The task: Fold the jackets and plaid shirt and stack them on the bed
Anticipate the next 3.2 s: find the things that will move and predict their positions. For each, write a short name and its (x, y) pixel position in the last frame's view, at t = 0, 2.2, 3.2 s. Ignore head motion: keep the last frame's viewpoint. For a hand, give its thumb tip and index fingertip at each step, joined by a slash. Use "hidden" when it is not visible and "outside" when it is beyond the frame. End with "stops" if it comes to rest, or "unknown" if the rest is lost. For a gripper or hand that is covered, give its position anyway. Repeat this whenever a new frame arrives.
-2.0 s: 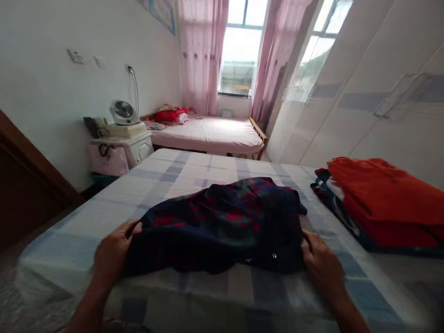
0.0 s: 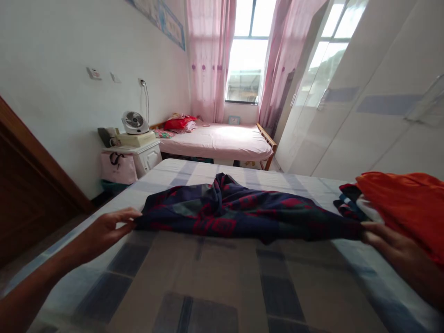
navy and red plaid shirt: (232, 211) (239, 256) (241, 233)
left hand: (138, 222)/(144, 219) (203, 204)/(203, 209) (222, 170)/(219, 160)

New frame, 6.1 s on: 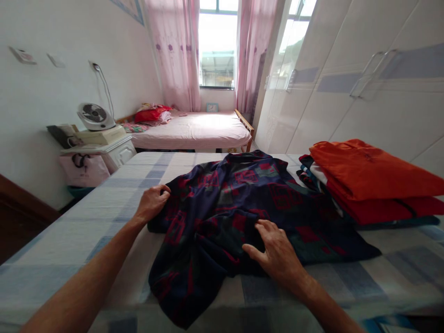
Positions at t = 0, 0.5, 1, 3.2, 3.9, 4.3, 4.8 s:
navy and red plaid shirt: (232, 215) (224, 219) (227, 221) (225, 218) (224, 209) (218, 209) (220, 208)
left hand: (165, 192)/(167, 192) (133, 194)/(136, 194) (177, 295)/(189, 268) (150, 246)/(161, 237) (169, 225)/(166, 210) (160, 235)/(166, 214) (183, 214)/(181, 204)

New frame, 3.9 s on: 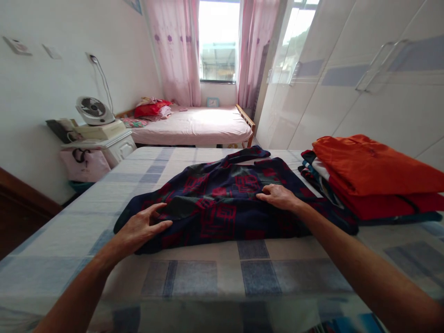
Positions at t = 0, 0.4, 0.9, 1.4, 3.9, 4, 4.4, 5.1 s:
navy and red plaid shirt: (225, 203) (219, 204) (221, 203) (225, 189) (226, 214) stops
left hand: (170, 219)/(167, 205) (161, 229)/(167, 209) (184, 208)/(182, 199) (232, 217)/(238, 207) (139, 246)/(146, 236) unknown
right hand: (259, 192)/(264, 197) (268, 140)/(265, 141) (274, 151)/(269, 151) (297, 118)/(288, 116) (353, 236)/(349, 223) (345, 228)/(341, 217) (286, 208)/(283, 196) (316, 199)/(311, 196)

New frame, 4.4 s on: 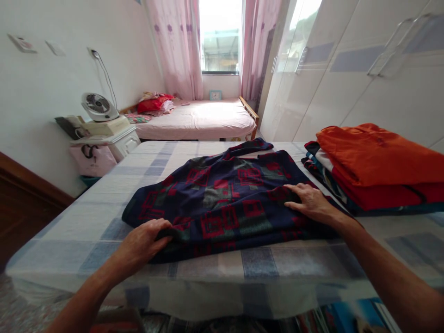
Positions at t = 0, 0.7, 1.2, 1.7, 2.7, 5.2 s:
left hand: (172, 234)/(173, 232) (192, 224)/(195, 206) (212, 235)/(221, 216) (205, 214)/(207, 207) (200, 162)/(197, 159) (180, 191)/(191, 189)
right hand: (287, 199)/(285, 187) (318, 190)/(313, 187) (322, 201)/(319, 198) (321, 191)/(315, 196) (285, 155)/(278, 148) (323, 183)/(313, 180)

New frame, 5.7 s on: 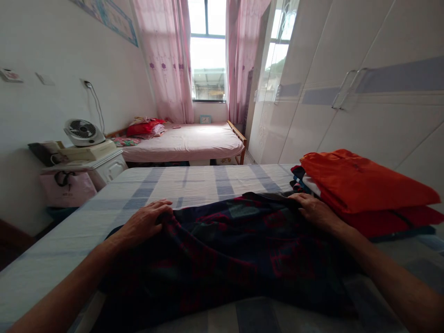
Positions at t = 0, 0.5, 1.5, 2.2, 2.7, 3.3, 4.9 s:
navy and red plaid shirt: (229, 252) (222, 258) (223, 255) (225, 255) (216, 254) (218, 253) (222, 247)
left hand: (160, 225)/(174, 215) (150, 216)/(158, 217) (157, 235)/(170, 231) (151, 203)/(154, 202) (170, 258)/(188, 240) (184, 258)/(201, 246) (218, 210)/(219, 210)
right hand: (302, 209)/(287, 199) (293, 205)/(287, 203) (292, 204)/(278, 198) (270, 206)/(265, 205) (309, 246)/(302, 239) (338, 314)/(314, 288) unknown

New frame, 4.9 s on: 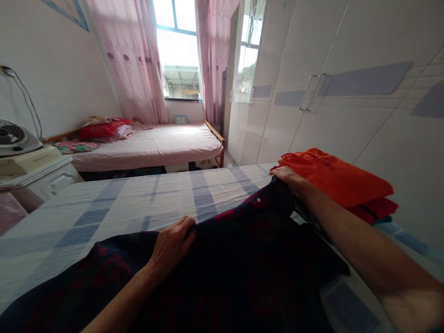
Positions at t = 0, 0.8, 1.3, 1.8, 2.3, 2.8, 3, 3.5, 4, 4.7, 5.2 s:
navy and red plaid shirt: (201, 277) (205, 271) (204, 277) (202, 281) (196, 289) (198, 291) (201, 292) (197, 308) (198, 286) (208, 291) (208, 289)
left hand: (194, 229)/(195, 228) (190, 223)/(190, 216) (184, 219)/(186, 211) (194, 225)/(197, 216) (191, 225)/(190, 214) (99, 314)/(143, 279) (118, 304)/(144, 281) (134, 257)/(141, 251) (144, 243)/(148, 232) outside outside/(54, 325)

